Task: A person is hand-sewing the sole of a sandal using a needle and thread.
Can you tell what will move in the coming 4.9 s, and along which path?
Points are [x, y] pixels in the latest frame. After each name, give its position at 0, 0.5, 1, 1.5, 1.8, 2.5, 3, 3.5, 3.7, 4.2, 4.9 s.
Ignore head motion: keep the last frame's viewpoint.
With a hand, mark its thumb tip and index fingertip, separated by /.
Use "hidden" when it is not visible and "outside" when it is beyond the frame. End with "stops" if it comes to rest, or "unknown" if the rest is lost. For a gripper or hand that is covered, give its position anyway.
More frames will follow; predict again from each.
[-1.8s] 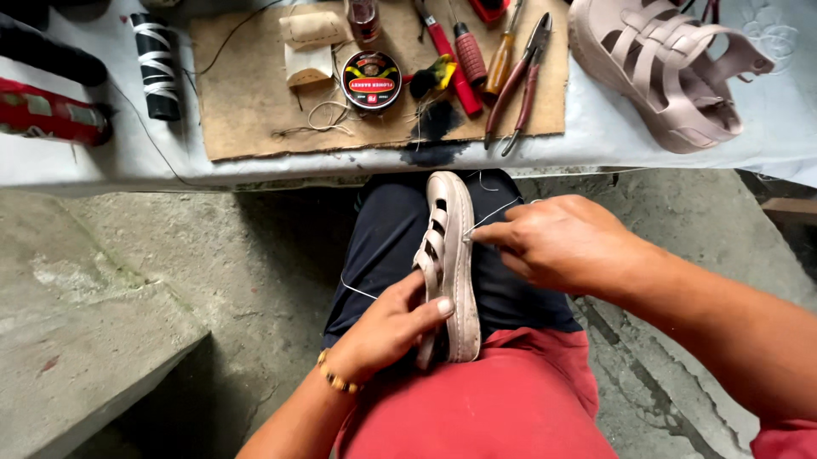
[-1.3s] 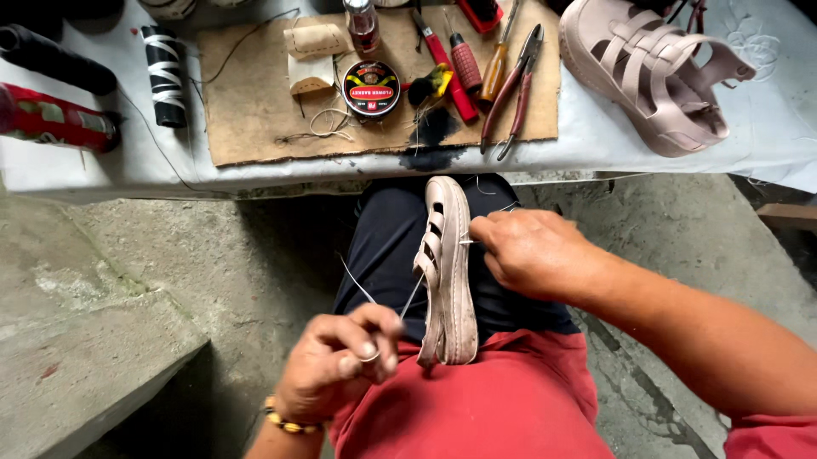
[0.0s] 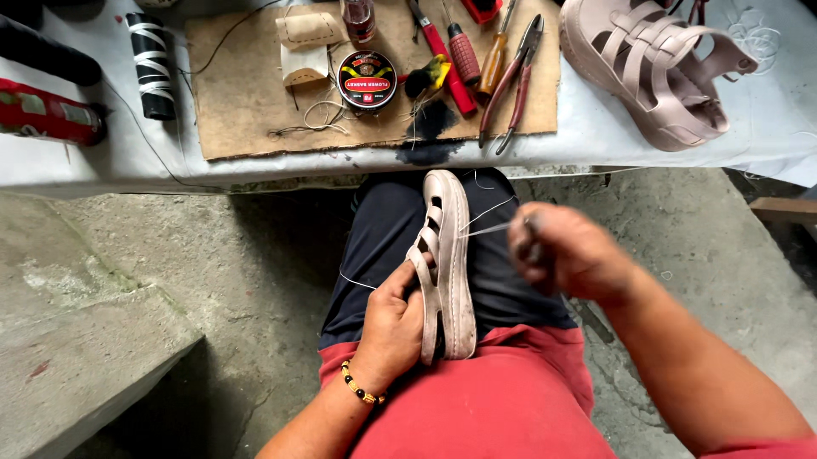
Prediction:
stitching awl: [529, 232] [490, 235] [495, 231] [607, 236] [627, 237] [477, 240] [478, 240] [506, 257] [504, 259] [500, 256] [477, 243]
white thread: [485, 229] [364, 273] [474, 233] [521, 213] [498, 210] [399, 278] [400, 277] [489, 214] stops
left hand: [417, 293]/[436, 255] [305, 293]/[317, 256] [412, 290]/[412, 250] [409, 288]/[411, 253] [408, 288]/[407, 256] [381, 290]/[361, 324] [380, 292]/[357, 328] [448, 298]/[451, 271] [447, 308]/[449, 276] [444, 300]/[448, 268] [444, 303]/[450, 275]
right hand: [529, 217]/[524, 243] [500, 246]/[482, 236] [505, 240]/[489, 230] [631, 223]/[605, 202] [652, 207]/[634, 215] [448, 257]/[484, 252] [453, 256]/[483, 253] [520, 271]/[489, 242] [518, 274]/[498, 249] [520, 271]/[495, 249] [493, 255]/[484, 251]

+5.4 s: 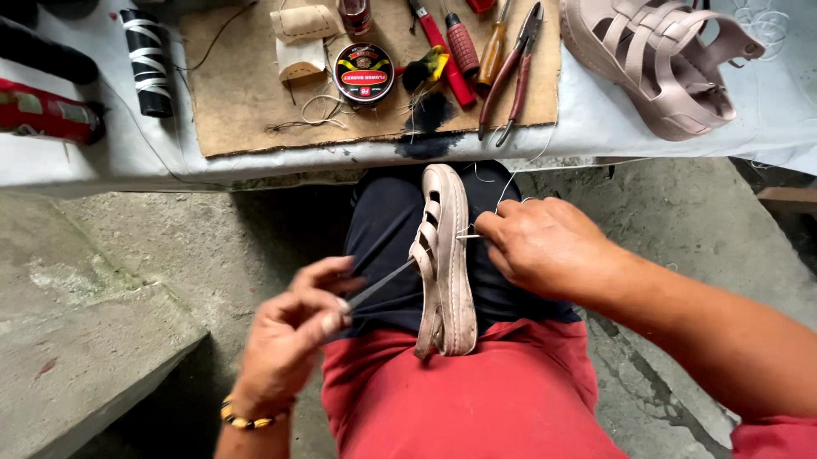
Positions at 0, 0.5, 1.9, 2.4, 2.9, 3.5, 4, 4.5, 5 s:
stitching awl: [476, 236] [474, 235] [495, 244] [493, 238] [492, 231] [643, 227] [549, 233] [476, 238] [519, 211]
white thread: [380, 283] [386, 280] [469, 227] [371, 267] [474, 232] [547, 205] [488, 218] [409, 276] [491, 215]
left hand: [337, 320]/[342, 312] [365, 303]/[362, 297] [430, 278]/[439, 248] [313, 289]/[327, 255] [408, 290]/[412, 250] [421, 279]/[416, 242] [417, 276]/[411, 238] [398, 285]/[370, 320] [427, 299]/[420, 274]
right hand: [491, 247]/[499, 240] [474, 242]/[497, 242] [465, 262]/[477, 253] [496, 247]/[480, 242] [499, 237]/[484, 228] [682, 204]/[661, 184] [474, 250]/[476, 205] [449, 256]/[484, 251] [506, 218]/[505, 192]

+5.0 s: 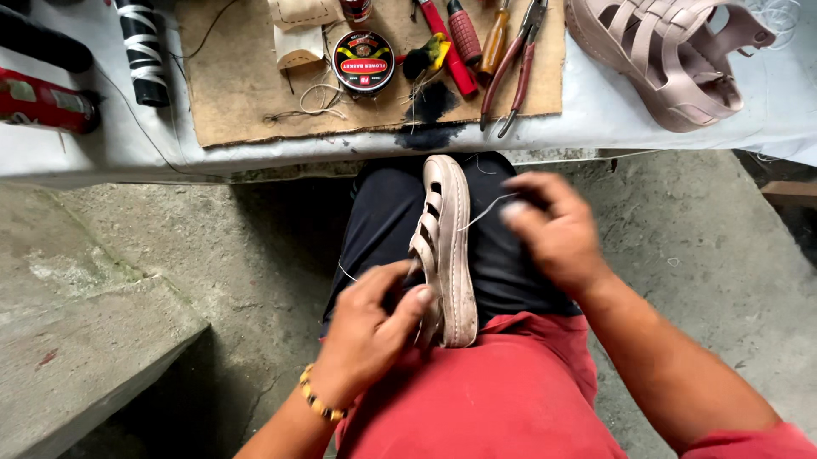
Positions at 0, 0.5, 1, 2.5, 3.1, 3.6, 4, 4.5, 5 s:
stitching awl: [521, 204] [504, 249] [502, 247] [484, 237] [475, 235] [473, 232] [505, 222] [519, 251] [491, 229]
white thread: [485, 210] [485, 210] [485, 210] [485, 210] [416, 276] [465, 233] [482, 217] [483, 237] [476, 230]
left hand: [427, 292]/[420, 268] [448, 300]/[451, 274] [448, 293]/[452, 253] [427, 285]/[433, 267] [407, 291]/[421, 279] [439, 263]/[451, 250] [429, 266]/[438, 242] [372, 295]/[392, 259] [373, 280]/[379, 243]
right hand: [508, 211]/[508, 185] [517, 265]/[498, 238] [522, 264]/[501, 243] [502, 251]/[490, 238] [473, 243]/[490, 241] [464, 241]/[492, 235] [468, 247]/[519, 231] [517, 238]/[500, 255] [504, 236]/[493, 229]

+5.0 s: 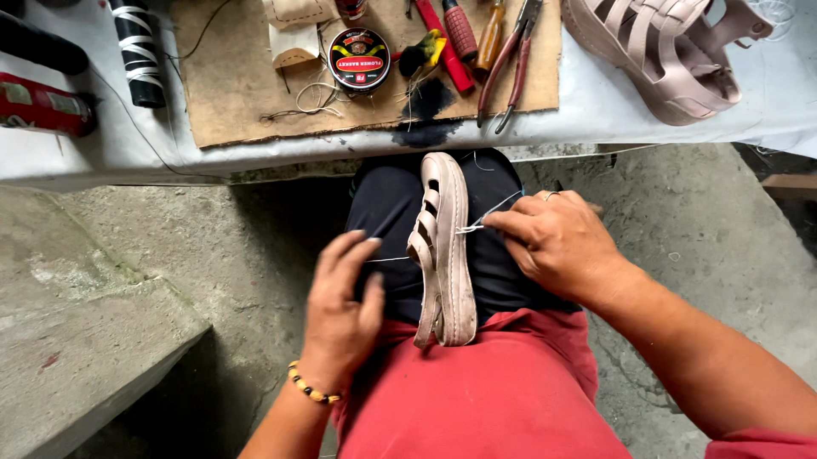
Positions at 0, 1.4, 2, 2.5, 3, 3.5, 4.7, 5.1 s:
stitching awl: [490, 226] hidden [476, 234] [528, 199] [505, 250] [500, 251] [470, 235] [470, 239]
white thread: [475, 227] [499, 188] [405, 259] [489, 185] [489, 185] [489, 185] [413, 277] [492, 186]
left hand: [373, 278]/[378, 241] [413, 270]/[408, 235] [395, 267]/[376, 293] [434, 285]/[432, 261] [440, 278]/[442, 277] [439, 281]/[445, 274] [388, 306]/[399, 313] [435, 271]/[452, 253]
right hand: [503, 232]/[492, 225] [459, 249]/[472, 204] [445, 251]/[478, 245] [528, 204]/[518, 186] [520, 267]/[499, 237] [520, 267]/[497, 246] [470, 243]/[486, 239] [463, 245]/[489, 242]

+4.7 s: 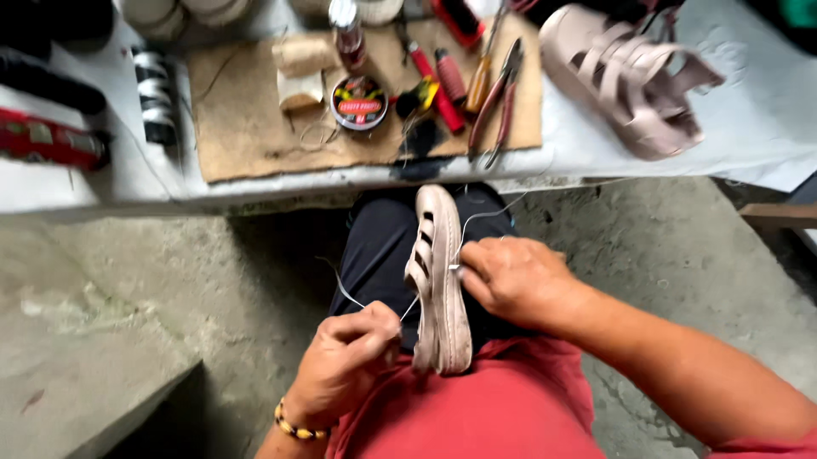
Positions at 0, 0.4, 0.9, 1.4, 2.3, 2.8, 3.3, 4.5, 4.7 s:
stitching awl: [463, 266] [464, 270] [476, 266] [498, 275] [483, 265] [562, 269] hidden [502, 257] [505, 278]
white thread: [410, 307] [483, 221] [465, 238] [465, 261] [460, 266] [495, 252] [477, 246] stops
left hand: [386, 336]/[397, 343] [431, 302]/[446, 284] [425, 304]/[427, 280] [357, 319]/[376, 287] [399, 310]/[403, 276] [402, 312]/[403, 276] [409, 310]/[410, 294] [431, 312]/[440, 294] [442, 323]/[445, 301]
right hand: [463, 274]/[478, 270] [456, 276]/[481, 273] [455, 297]/[473, 279] [491, 261]/[477, 274] [493, 271]/[475, 261] [576, 257]/[557, 243] [498, 266]/[483, 226] [506, 259]/[491, 241] [513, 285]/[488, 256]

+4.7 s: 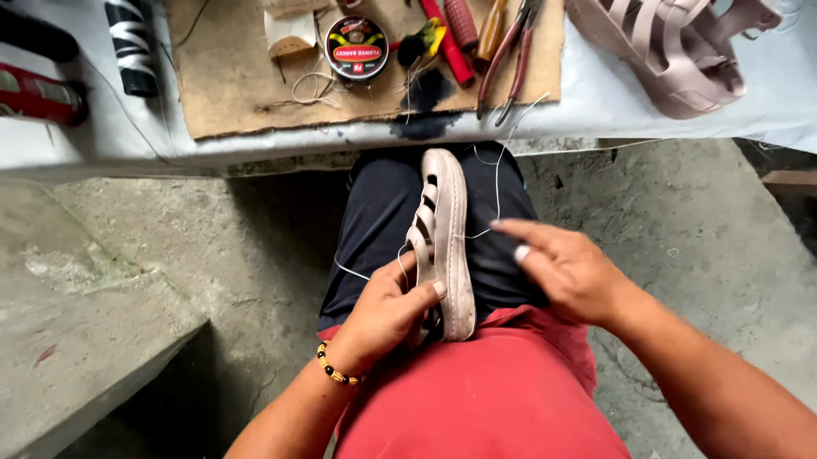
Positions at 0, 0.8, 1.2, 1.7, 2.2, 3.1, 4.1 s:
stitching awl: [513, 245] [484, 247] [475, 243] [467, 241] [473, 236] [516, 258] [492, 235]
white thread: [493, 221] [493, 221] [493, 221] [395, 275] [461, 237] [478, 237] [473, 234]
left hand: [445, 291]/[449, 268] [441, 297]/[446, 276] [423, 289]/[426, 272] [384, 290]/[384, 308] [429, 267]/[441, 248] [398, 273]/[403, 247] [433, 257]/[443, 207]
right hand: [521, 252]/[496, 221] [509, 268]/[483, 248] [492, 251]/[474, 243] [472, 248]/[485, 247] [465, 245]/[482, 234] [518, 236]/[502, 255] [498, 240]/[486, 234]

